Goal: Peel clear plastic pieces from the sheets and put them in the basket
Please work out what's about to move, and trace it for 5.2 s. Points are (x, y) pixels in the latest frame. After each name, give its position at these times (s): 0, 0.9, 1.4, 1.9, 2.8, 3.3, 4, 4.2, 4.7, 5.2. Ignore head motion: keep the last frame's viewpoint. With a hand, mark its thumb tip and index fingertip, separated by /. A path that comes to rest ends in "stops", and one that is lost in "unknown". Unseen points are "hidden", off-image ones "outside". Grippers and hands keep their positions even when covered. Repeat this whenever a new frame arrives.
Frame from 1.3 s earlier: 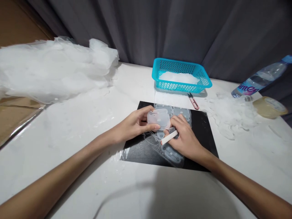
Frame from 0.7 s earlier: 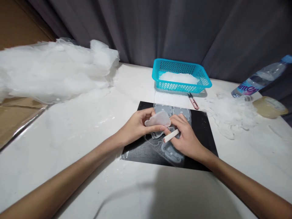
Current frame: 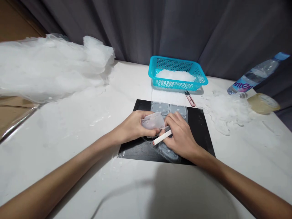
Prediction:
translucent plastic piece: (153, 121) (146, 122) (147, 123) (150, 128) (155, 135) (153, 131) (154, 131) (154, 131) stops
flat white stick tool: (162, 137) (166, 140) (168, 136) (172, 113) (168, 110) stops
pink thread snips: (190, 99) (190, 99) (190, 99) (190, 99) (189, 96) (166, 118) (166, 122) stops
left hand: (160, 134)/(154, 131) (154, 129)/(151, 125) (157, 127)/(147, 123) (160, 131)/(156, 123) (160, 124)/(155, 127) (158, 124)/(157, 124) (153, 130)/(155, 127) (153, 130)/(155, 127) stops
right hand: (165, 129)/(165, 131) (163, 131)/(164, 137) (162, 129)/(162, 133) (175, 111)/(178, 108) (194, 95)/(192, 99) (170, 121)/(159, 118) (173, 126)/(160, 116) stops

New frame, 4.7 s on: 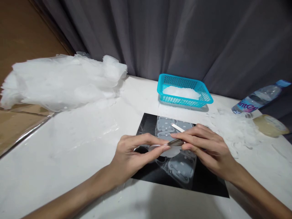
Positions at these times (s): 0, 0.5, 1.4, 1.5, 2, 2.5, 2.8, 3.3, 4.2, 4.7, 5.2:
pink thread snips: (179, 143) (177, 143) (179, 141) (179, 141) (177, 141) (176, 142) (177, 142) (177, 142) (174, 143) (174, 143) (181, 136)
right hand: (184, 147)/(173, 136) (185, 148)/(173, 135) (183, 144)/(172, 133) (183, 144)/(172, 134) (182, 144)/(171, 136) (182, 145)/(171, 137) (182, 145)/(171, 136) (184, 145)/(174, 134) (183, 145)/(171, 136) (182, 145)/(170, 136) (185, 139)/(175, 131)

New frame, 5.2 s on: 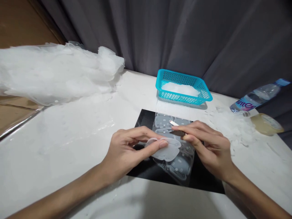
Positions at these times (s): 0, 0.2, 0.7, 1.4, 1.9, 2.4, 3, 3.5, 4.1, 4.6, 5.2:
translucent plastic piece: (163, 148) (164, 149) (163, 148) (165, 148) (163, 142) (163, 144) (164, 146) (165, 150) stops
pink thread snips: (181, 133) (189, 118) (198, 114) (198, 114) (184, 130) (179, 136) (179, 138) (179, 139) (178, 141) (178, 140) (194, 115)
left hand: (163, 143)/(164, 144) (164, 143)/(164, 143) (166, 141)/(164, 137) (166, 141)/(161, 137) (164, 138)/(161, 134) (164, 141)/(165, 140) (163, 143)/(165, 142) (164, 145)/(165, 144) (164, 146)/(166, 145) (165, 147)/(166, 146) (167, 140)/(162, 137)
right hand: (183, 137)/(174, 128) (190, 121)/(182, 116) (197, 114)/(195, 112) (197, 114)/(195, 112) (185, 135)/(175, 125) (183, 140)/(172, 133) (184, 143)/(171, 132) (183, 144)/(171, 131) (182, 146)/(171, 134) (183, 143)/(172, 134) (193, 115)/(189, 113)

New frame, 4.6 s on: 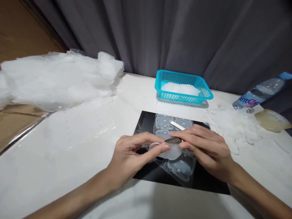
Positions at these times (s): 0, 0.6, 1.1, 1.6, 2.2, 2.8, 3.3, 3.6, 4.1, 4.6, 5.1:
translucent plastic piece: (166, 151) (166, 150) (167, 152) (168, 151) (166, 149) (162, 142) (163, 138) (164, 139) (164, 149) (165, 154) (163, 158)
pink thread snips: (177, 141) (194, 114) (194, 115) (195, 115) (197, 113) (197, 116) (197, 116) (204, 118) (198, 118) (200, 111) (181, 136)
left hand: (165, 148)/(166, 147) (167, 141)/(162, 138) (169, 143)/(165, 138) (170, 143)/(166, 137) (167, 142)/(161, 133) (166, 132)/(157, 125) (161, 128)/(158, 124) (161, 127)/(159, 128) (165, 138)/(164, 139) (165, 142)/(164, 148) (165, 142)/(162, 149)
right hand: (183, 143)/(171, 135) (194, 114)/(190, 113) (194, 116)/(191, 112) (195, 115)/(192, 112) (195, 114)/(193, 113) (194, 115)/(191, 113) (194, 114)/(193, 113) (185, 123)/(176, 131) (193, 117)/(195, 116) (203, 113)/(201, 115) (185, 139)/(175, 134)

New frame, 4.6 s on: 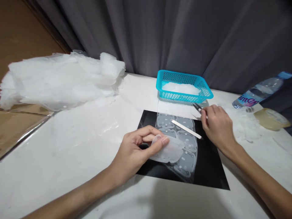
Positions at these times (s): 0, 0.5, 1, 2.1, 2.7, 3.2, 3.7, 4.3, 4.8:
pink thread snips: (200, 110) (182, 133) (181, 137) stops
right hand: (203, 111)/(201, 113) (186, 136)/(176, 131) (185, 139)/(173, 142) (183, 140)/(169, 137) (184, 140)/(170, 134) (182, 140)/(170, 135) (182, 140)/(169, 135) (183, 139)/(171, 137) (183, 139)/(176, 146)

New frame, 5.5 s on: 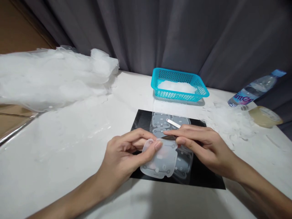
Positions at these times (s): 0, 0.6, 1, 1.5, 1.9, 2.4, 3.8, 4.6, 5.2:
pink thread snips: (173, 138) (175, 139) (181, 127) (180, 145) (193, 147) (191, 142) (187, 142) (184, 137) (184, 135)
left hand: (157, 144)/(157, 150) (158, 143)/(157, 148) (158, 142)/(157, 147) (161, 143)/(160, 148) (162, 142)/(159, 149) (164, 146)/(161, 153) (162, 144)/(160, 137) (161, 145)/(159, 139) (161, 145)/(156, 138)
right hand: (177, 140)/(164, 135) (178, 140)/(164, 133) (182, 129)/(167, 125) (172, 159)/(160, 136) (183, 163)/(170, 135) (181, 161)/(170, 141) (172, 150)/(175, 150) (171, 145)/(178, 151) (172, 140)/(179, 151)

